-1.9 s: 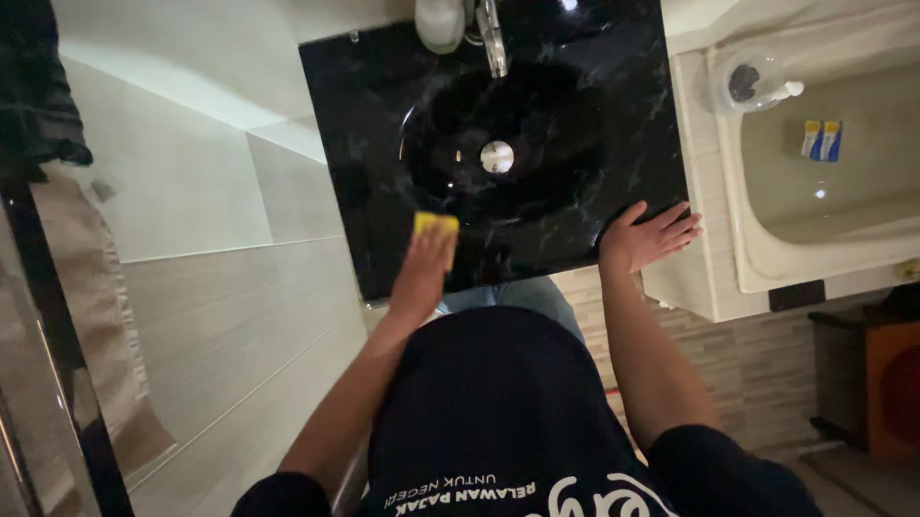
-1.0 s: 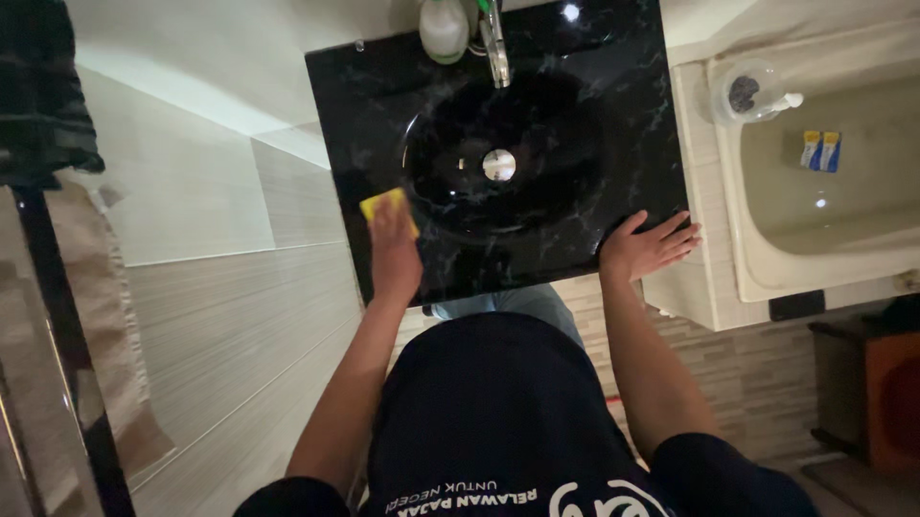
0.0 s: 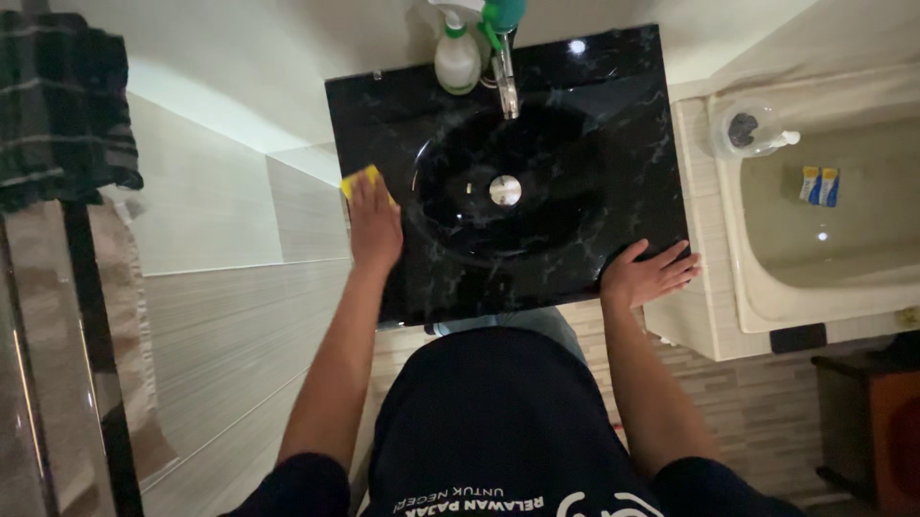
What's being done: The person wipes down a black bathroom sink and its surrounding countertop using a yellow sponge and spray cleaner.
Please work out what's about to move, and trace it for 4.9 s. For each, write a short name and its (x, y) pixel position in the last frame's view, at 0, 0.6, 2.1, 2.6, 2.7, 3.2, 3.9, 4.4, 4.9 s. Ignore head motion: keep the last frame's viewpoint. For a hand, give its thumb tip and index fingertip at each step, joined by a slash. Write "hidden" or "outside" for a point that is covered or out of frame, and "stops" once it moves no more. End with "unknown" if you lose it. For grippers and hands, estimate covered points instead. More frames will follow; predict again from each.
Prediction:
yellow sponge: (365, 188) (354, 165) (355, 142) (362, 138) (340, 110) (377, 158) (341, 88) (347, 87) (357, 90)
left hand: (396, 209)/(379, 177) (375, 193)/(367, 156) (375, 169)/(362, 132) (385, 163)/(373, 126) (362, 137)/(352, 97) (379, 185)/(375, 150) (378, 106)/(350, 75) (380, 98)/(359, 70) (389, 106)/(362, 77)

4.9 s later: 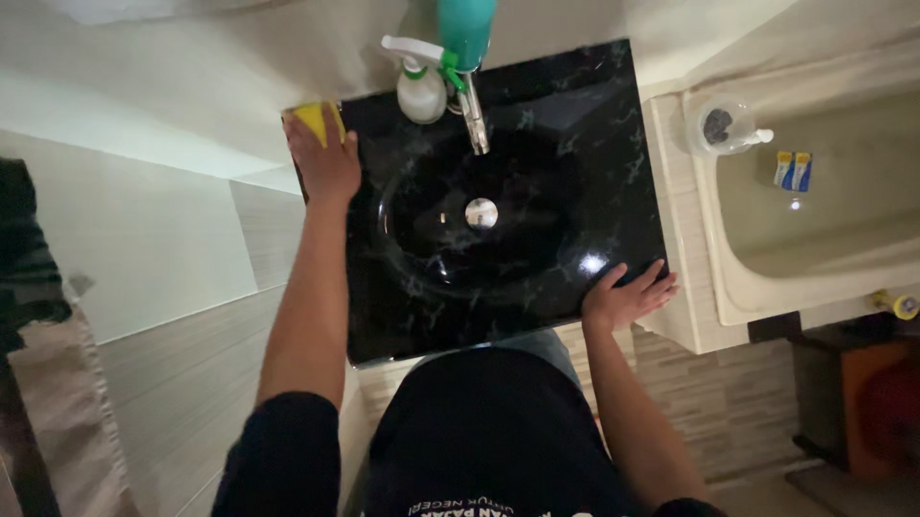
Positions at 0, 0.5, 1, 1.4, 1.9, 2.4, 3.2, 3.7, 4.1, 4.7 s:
yellow sponge: (319, 122) (346, 166) (361, 173) (365, 186) (370, 190) (367, 197) (406, 160) (441, 134) (355, 130) (344, 222)
white spray bottle with green nozzle: (421, 86) (421, 86) (421, 86) (421, 86) (442, 97) (445, 176) (633, 259) (635, 260) (626, 257) (546, 302)
left hand: (354, 137)/(324, 108) (388, 187)/(353, 153) (398, 197)/(371, 156) (404, 210)/(376, 168) (404, 210)/(378, 171) (398, 212)/(374, 173) (400, 173)/(401, 152) (431, 144)/(434, 113) (368, 143)/(347, 117) (374, 238)/(328, 209)
right hand: (624, 263)/(662, 261) (620, 264)/(659, 259) (622, 263)/(660, 259) (560, 227)/(573, 202) (402, 86)/(398, 56) (483, 187)/(476, 179) (673, 280)/(706, 245) (667, 274)/(676, 249) (639, 263)/(657, 234) (513, 276)/(513, 252)

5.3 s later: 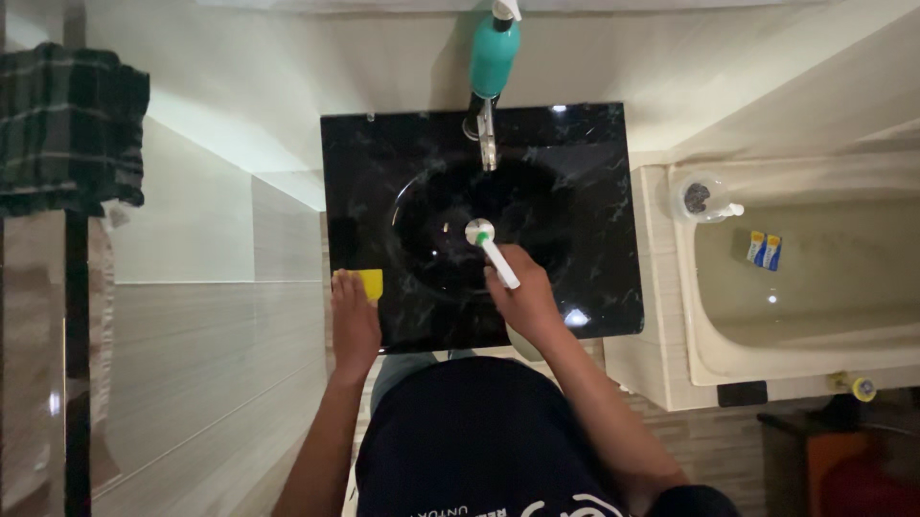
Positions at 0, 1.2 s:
yellow sponge: (361, 284) (369, 322)
white spray bottle with green nozzle: (515, 302) (515, 339)
left hand: (374, 301)/(352, 273) (379, 336)/(373, 333)
right hand: (488, 271)/(490, 262) (500, 343)/(499, 334)

